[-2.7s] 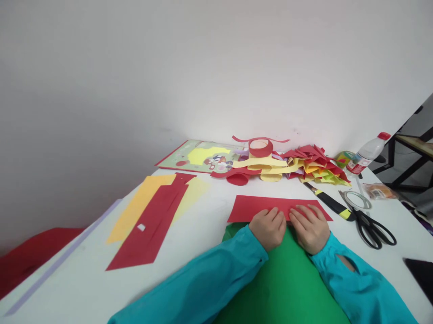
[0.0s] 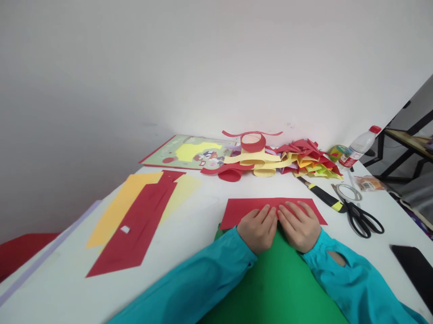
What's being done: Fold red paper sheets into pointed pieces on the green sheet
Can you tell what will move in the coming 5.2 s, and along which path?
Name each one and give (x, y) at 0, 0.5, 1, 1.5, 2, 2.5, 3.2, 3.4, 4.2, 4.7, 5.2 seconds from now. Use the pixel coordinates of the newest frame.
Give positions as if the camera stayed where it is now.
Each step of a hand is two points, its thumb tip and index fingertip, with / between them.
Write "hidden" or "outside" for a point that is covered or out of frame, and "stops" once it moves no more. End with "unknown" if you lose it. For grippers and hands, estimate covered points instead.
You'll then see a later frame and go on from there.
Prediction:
red rectangular paper sheet: (276, 210) (262, 198) (252, 195) (262, 207) (273, 196) (285, 199) (289, 208) (276, 206) (273, 248) (276, 253) (276, 253)
left hand: (275, 223)/(277, 217) (259, 206)/(263, 203) (253, 201)/(255, 197) (276, 223)/(281, 217) (257, 205)/(260, 201) (228, 186)/(233, 181) (266, 220)/(272, 205) (257, 199)/(251, 210) (263, 204)/(261, 209) (261, 200)/(257, 210) (259, 201)/(258, 208)
right hand: (284, 221)/(277, 214) (300, 208)/(292, 202) (307, 200)/(304, 194) (284, 219)/(277, 213) (302, 208)/(292, 200) (316, 197)/(312, 192) (311, 199)/(309, 196) (299, 206)/(295, 208) (287, 219)/(287, 227) stops

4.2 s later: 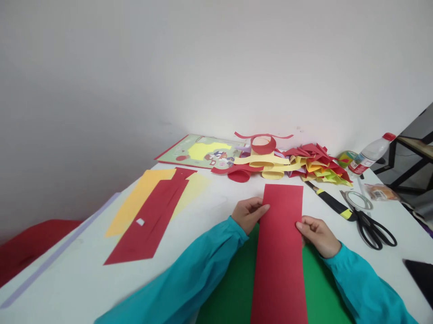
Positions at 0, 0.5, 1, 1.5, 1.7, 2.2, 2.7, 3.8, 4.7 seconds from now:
red rectangular paper sheet: (281, 252) (283, 257) (283, 257) (283, 257) (283, 257) (285, 254) (290, 257) (304, 252) (283, 252)
left hand: (272, 206)/(270, 211) (271, 202)/(267, 212) (269, 203)/(267, 210) (268, 202)/(267, 209) (268, 203)/(267, 209) (279, 216)/(273, 223) (288, 222)/(273, 232) (286, 226)/(280, 233) (263, 221)/(262, 204)
right hand: (296, 223)/(295, 232) (294, 225)/(296, 233) (293, 224)/(294, 233) (292, 225)/(292, 233) (292, 225)/(293, 234) (298, 217)/(298, 226) (292, 223)/(292, 215) (302, 220)/(299, 217) (306, 218)/(306, 213)

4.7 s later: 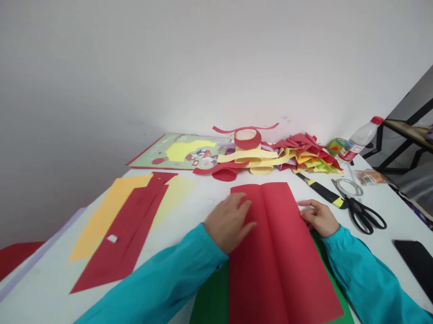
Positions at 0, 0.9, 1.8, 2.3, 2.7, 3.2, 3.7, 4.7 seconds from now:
red rectangular paper sheet: (276, 249) (254, 233) (260, 244) (261, 245) (260, 246) (257, 251) (256, 247) (255, 246)
left hand: (253, 220)/(251, 203) (232, 184)/(238, 179) (264, 211)/(261, 195) (264, 212)/(261, 194) (262, 210)/(260, 193) (263, 210)/(261, 192) (262, 211)/(260, 191) (247, 195)/(241, 182)
right hand: (298, 212)/(298, 206) (270, 253)/(263, 230) (259, 201)/(260, 189) (256, 192)/(260, 180) (261, 206)/(263, 194) (272, 259)/(270, 240) outside/(281, 299) (259, 246)/(261, 212)

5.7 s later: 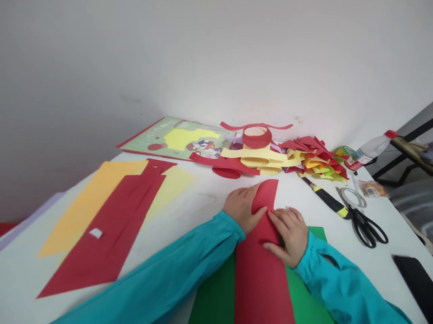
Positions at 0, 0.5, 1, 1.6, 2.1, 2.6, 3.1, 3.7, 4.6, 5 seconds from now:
red rectangular paper sheet: (260, 249) (273, 253) (279, 261) (291, 244) (276, 249) (282, 247) (279, 228) (272, 230) stops
left hand: (263, 206)/(259, 184) (278, 214)/(273, 221) (288, 241)/(268, 242) (286, 215)/(267, 223) (247, 212)/(244, 205) (284, 240)/(284, 214) (274, 225)/(276, 206) (253, 202)/(250, 189) (258, 196)/(248, 183) (261, 199)/(247, 193)
right hand: (264, 245)/(267, 214) (289, 220)/(279, 206) (279, 225)/(276, 216) (299, 210)/(296, 196) (296, 205)/(298, 204) (301, 203)/(296, 194) (296, 211)/(285, 197) (290, 217)/(277, 207) (290, 213)/(279, 204) (290, 214)/(279, 204)

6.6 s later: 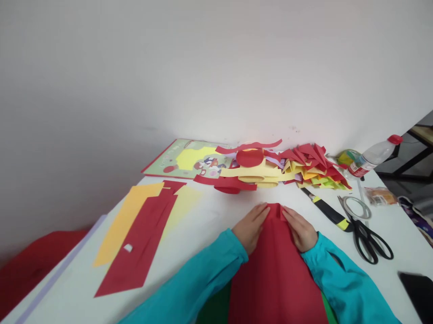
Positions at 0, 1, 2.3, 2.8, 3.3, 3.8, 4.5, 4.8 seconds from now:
red rectangular paper sheet: (275, 267) (272, 266) (273, 274) (274, 276) stops
left hand: (259, 226)/(270, 209) (262, 235)/(270, 227) (264, 244)/(273, 233) (264, 244)/(273, 235) (266, 242)/(273, 235) (267, 245)/(275, 235) (267, 245)/(275, 236) (273, 256)/(276, 236)
right hand: (291, 224)/(284, 211) (282, 237)/(273, 227) (281, 240)/(272, 233) stops

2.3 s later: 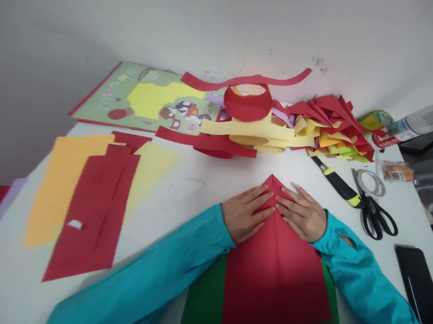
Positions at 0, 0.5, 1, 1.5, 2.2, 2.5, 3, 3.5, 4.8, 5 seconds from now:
left hand: (264, 220)/(275, 209) (264, 219)/(275, 210) (266, 218)/(275, 211) (267, 222)/(277, 211) (268, 222)/(278, 212) (274, 233)/(278, 212) (275, 236)/(278, 213) (275, 236)/(274, 221) (273, 234)/(279, 214) (273, 234)/(278, 214)
right hand: (285, 217)/(274, 209) (285, 217)/(275, 210) (285, 218)/(274, 210) (284, 219)/(274, 209) (284, 219)/(274, 209) (285, 219)/(274, 209) (285, 224)/(274, 209) (268, 217)/(269, 185) (279, 209)/(273, 185) (279, 209)/(273, 185)

